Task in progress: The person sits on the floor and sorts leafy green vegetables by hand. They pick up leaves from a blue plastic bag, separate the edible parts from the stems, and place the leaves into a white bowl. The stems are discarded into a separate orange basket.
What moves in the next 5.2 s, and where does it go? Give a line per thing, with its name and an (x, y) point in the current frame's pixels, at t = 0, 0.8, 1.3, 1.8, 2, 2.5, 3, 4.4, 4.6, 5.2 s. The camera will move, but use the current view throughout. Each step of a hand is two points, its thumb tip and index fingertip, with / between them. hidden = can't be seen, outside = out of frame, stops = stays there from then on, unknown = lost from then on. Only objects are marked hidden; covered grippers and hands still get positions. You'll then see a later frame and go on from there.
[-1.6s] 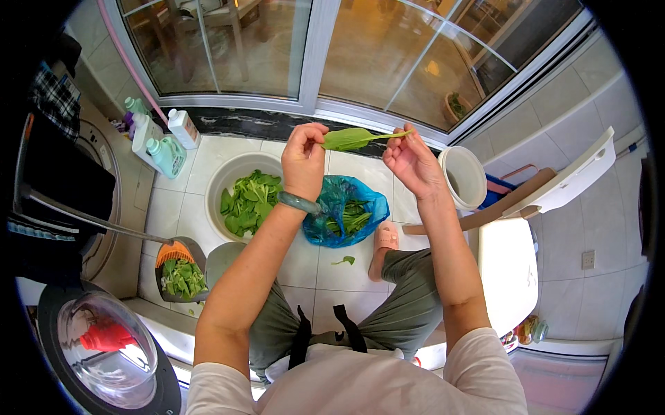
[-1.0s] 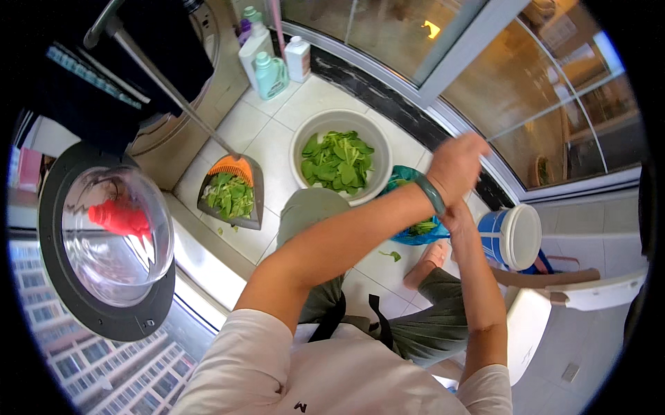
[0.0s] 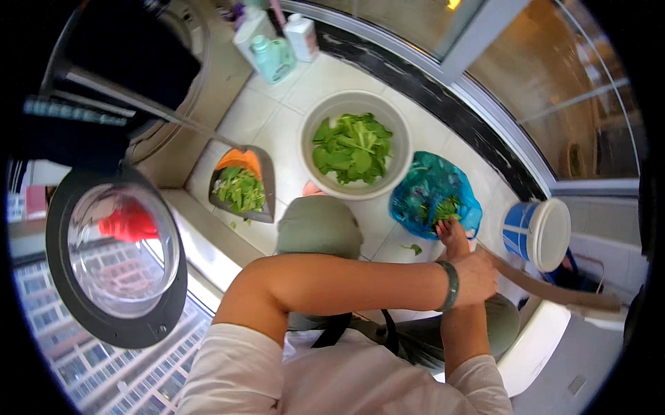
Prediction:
leafy bok choy sprig: hidden (432, 209) (439, 221) (479, 203) (486, 202) (468, 201) (461, 213) (476, 222) (475, 214) (476, 210)
left hand: (477, 287)/(478, 284) (421, 282)/(428, 279) (436, 232)/(443, 230) (457, 185)/(460, 175) (478, 182)/(476, 167) (475, 168)/(473, 153) (469, 183)/(473, 174) (480, 182)/(488, 174) (474, 175)/(477, 166) (472, 179)/(471, 167)
right hand: (449, 216)/(446, 218) (439, 208)/(437, 212) (444, 212)/(445, 210) (487, 187)/(483, 173) (498, 188)/(495, 177) (494, 186)/(501, 173) (483, 196)/(485, 187) (486, 181)/(476, 181) (486, 181)/(475, 186) (488, 188)/(482, 180)

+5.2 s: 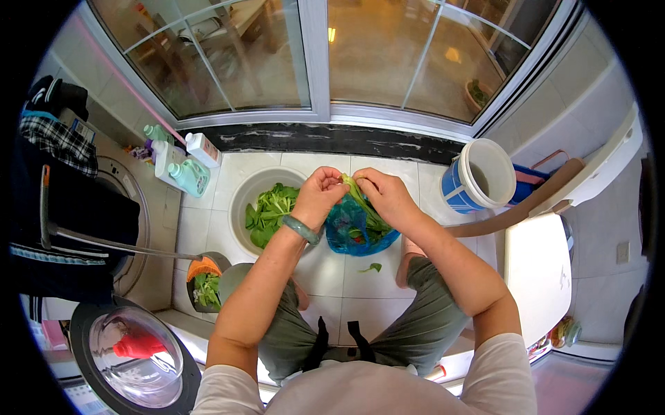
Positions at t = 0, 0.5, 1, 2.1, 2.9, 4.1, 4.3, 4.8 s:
leafy bok choy sprig: (366, 206) (363, 219) (362, 223) (367, 225) (378, 227) (369, 223) (372, 226) (375, 224)
left hand: (347, 185)/(343, 177) (351, 183)/(347, 180) (350, 187)/(350, 189) (346, 183)/(347, 184) (346, 183)/(350, 184) (346, 189)/(346, 192) (349, 192)/(349, 195) (350, 192)/(352, 194)
right hand: (361, 184)/(356, 181) (358, 187)/(353, 181) (357, 194)/(359, 190) (355, 190)/(348, 193) (360, 187)/(356, 188) (356, 197)/(351, 196) (357, 197)/(356, 197) (360, 199)/(358, 208)

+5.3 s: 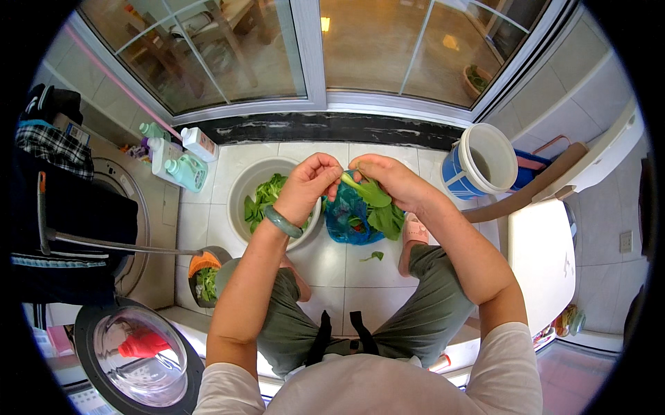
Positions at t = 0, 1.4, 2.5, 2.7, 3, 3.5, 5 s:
leafy bok choy sprig: (375, 202) (379, 245) (386, 214) (382, 226) hidden hidden hidden
left hand: (337, 169)/(340, 170) (354, 195)/(346, 199) (362, 177)/(362, 187) (351, 150)/(356, 164) (355, 145)/(369, 151) (344, 147)/(357, 152) (299, 185)/(289, 147)
right hand: (360, 165)/(353, 171) (358, 203)/(357, 208) (364, 188)/(363, 184) (356, 201)/(352, 197) (317, 192)/(320, 193) (305, 185)/(313, 183) (374, 220)/(374, 213)

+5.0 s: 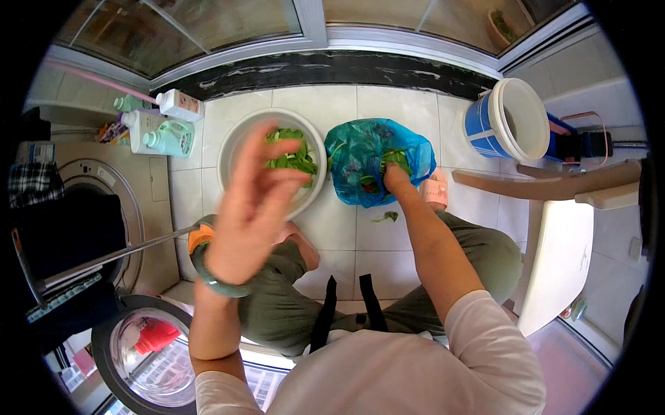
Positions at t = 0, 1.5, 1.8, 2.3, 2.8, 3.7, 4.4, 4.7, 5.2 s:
leafy bok choy sprig: (394, 162) (408, 161) (381, 178) (376, 180) (370, 192) (349, 195) (346, 190) (356, 190) (372, 190)
left hand: (292, 183)/(272, 122) (352, 171)/(354, 149) (360, 136)/(359, 120) (355, 138)/(358, 127) (367, 159)/(358, 144) (354, 147)/(360, 140) (341, 132)/(354, 128) (343, 137)/(357, 128) (344, 141)/(352, 136)
right hand: (386, 174)/(386, 166) (412, 152)/(411, 151) (391, 171)/(384, 171) (393, 143)/(389, 126) (380, 148)/(377, 140) (370, 137)/(361, 143) (377, 129)/(367, 133) (375, 122)/(364, 128) (359, 143)/(349, 147)

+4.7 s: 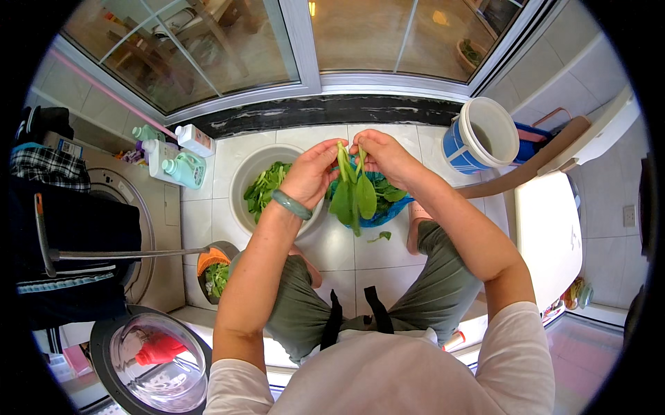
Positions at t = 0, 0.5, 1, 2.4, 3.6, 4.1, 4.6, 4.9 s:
leafy bok choy sprig: (349, 189) (361, 190) (369, 202) (363, 195) (355, 200) (356, 192) (364, 188) (366, 192)
left hand: (336, 147)/(346, 142) (338, 152)/(343, 150) (342, 160)/(340, 162) (335, 157)/(335, 158) (339, 153)/(337, 173) (335, 149)/(337, 169) (298, 126)/(310, 135) (309, 131)/(316, 139)
right hand: (359, 138)/(352, 144) (349, 154)/(342, 160) (349, 166)/(350, 167) (343, 165)/(343, 178) (344, 165)/(346, 167) (347, 160)/(350, 164) (352, 143)/(344, 148) (352, 151)/(348, 146)

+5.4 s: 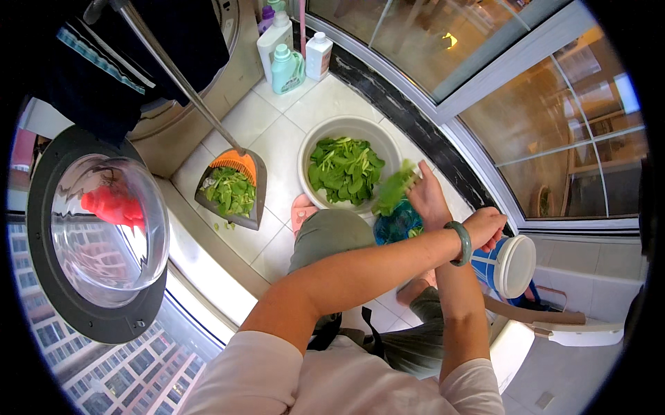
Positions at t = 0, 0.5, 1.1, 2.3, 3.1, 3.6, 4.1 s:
leafy bok choy sprig: hidden hidden (412, 237) (451, 237) (448, 252) (454, 254) (448, 257)
left hand: (506, 216)/(500, 229) (494, 203)/(493, 204) (434, 134)/(440, 145) (475, 206)/(466, 206) (465, 222)/(458, 224) (463, 213)/(462, 216) (462, 211)/(459, 211)
right hand: (421, 163)/(413, 160) (429, 207)/(424, 206) (418, 236)/(417, 234) (464, 219)/(462, 214) (471, 219)/(464, 221) (471, 222)/(462, 222) (467, 219)/(456, 220)

